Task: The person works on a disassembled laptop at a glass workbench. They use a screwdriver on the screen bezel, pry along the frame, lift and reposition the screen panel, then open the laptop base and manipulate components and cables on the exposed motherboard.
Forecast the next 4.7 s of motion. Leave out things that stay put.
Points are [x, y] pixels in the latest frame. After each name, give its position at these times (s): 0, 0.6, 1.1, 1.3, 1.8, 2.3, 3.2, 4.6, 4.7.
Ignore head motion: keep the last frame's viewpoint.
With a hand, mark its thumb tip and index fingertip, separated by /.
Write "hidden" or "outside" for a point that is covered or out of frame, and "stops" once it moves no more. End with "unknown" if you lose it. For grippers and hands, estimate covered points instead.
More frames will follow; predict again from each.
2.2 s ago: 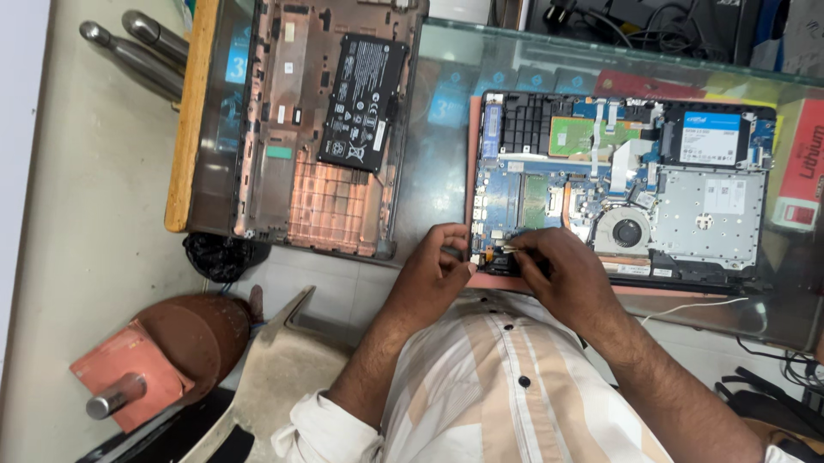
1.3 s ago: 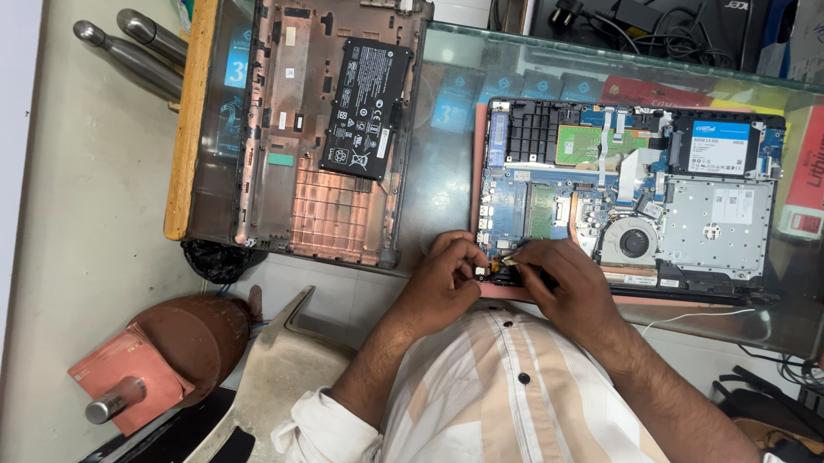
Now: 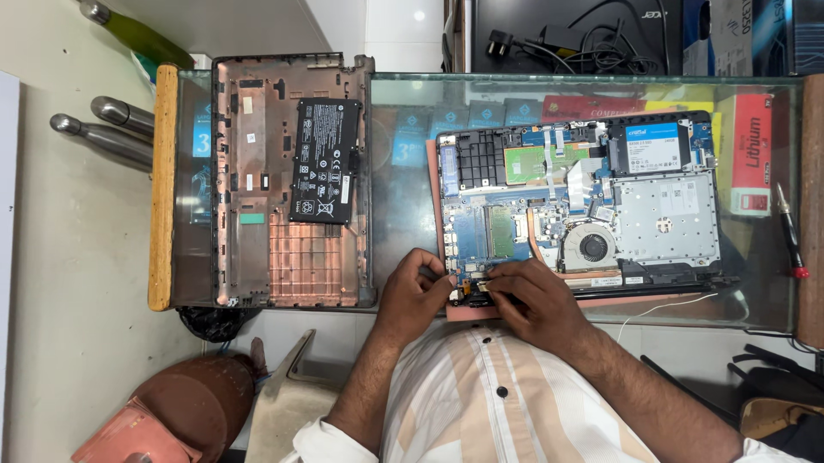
left hand: [453, 280]/[439, 274] [468, 294]/[437, 237] [462, 296]/[439, 238] [468, 294]/[463, 271] [475, 294]/[474, 291] [476, 296]/[474, 295] [470, 292]/[459, 271] stops

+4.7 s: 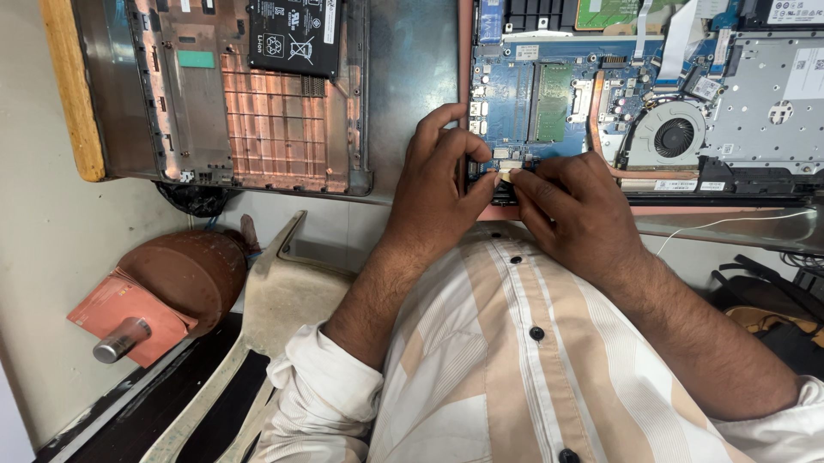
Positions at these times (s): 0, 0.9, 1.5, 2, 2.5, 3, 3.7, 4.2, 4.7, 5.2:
small laptop cable with taped connector: [507, 174] [509, 174] [511, 177] [509, 167] [509, 175] [502, 180] [524, 200] [523, 173] stops
left hand: [491, 178]/[479, 155] [493, 178]/[483, 153] [496, 179]/[486, 151] [496, 181]/[492, 161] [495, 182]/[494, 169] [492, 188]/[495, 163] [477, 166]/[466, 97] [462, 187]/[458, 121] [481, 184]/[458, 122] [468, 176]/[445, 125]
right hand: [522, 199]/[515, 177] [526, 196]/[524, 177] [530, 205]/[522, 183] [534, 187]/[530, 166] [523, 192]/[521, 165] [515, 205]/[515, 182] [542, 231]/[540, 190] outside outside [777, 227]/outside

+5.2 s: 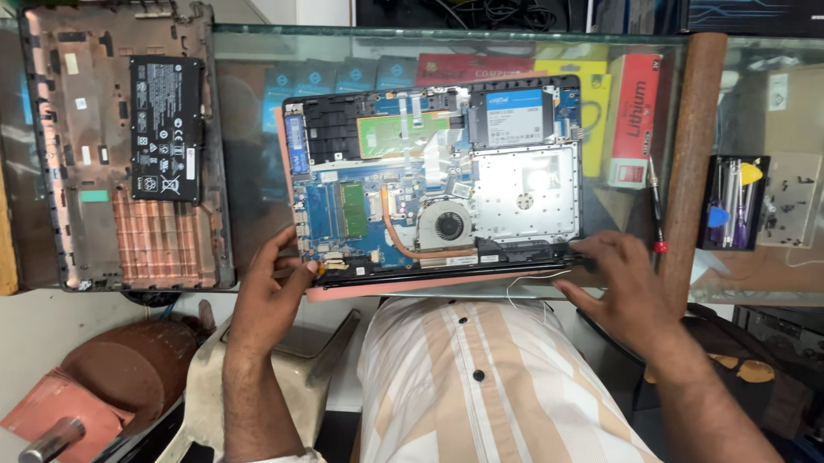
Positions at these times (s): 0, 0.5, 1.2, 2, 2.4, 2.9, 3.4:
thin white antenna wire: [525, 277] [544, 273] [659, 265] [671, 263] [658, 195] [666, 230] [664, 248]
left hand: [314, 267]/[298, 228] [311, 257]/[292, 227] [313, 255]/[293, 225] [312, 254]/[296, 227] [310, 253]/[299, 227] [303, 241]/[280, 211] [543, 285]/[553, 259]
right hand: [563, 284]/[578, 240] [574, 268]/[572, 250] [585, 250]/[593, 264] [566, 249]/[578, 223] [563, 240]/[581, 228] [575, 263]/[573, 253] [571, 265]/[572, 245]

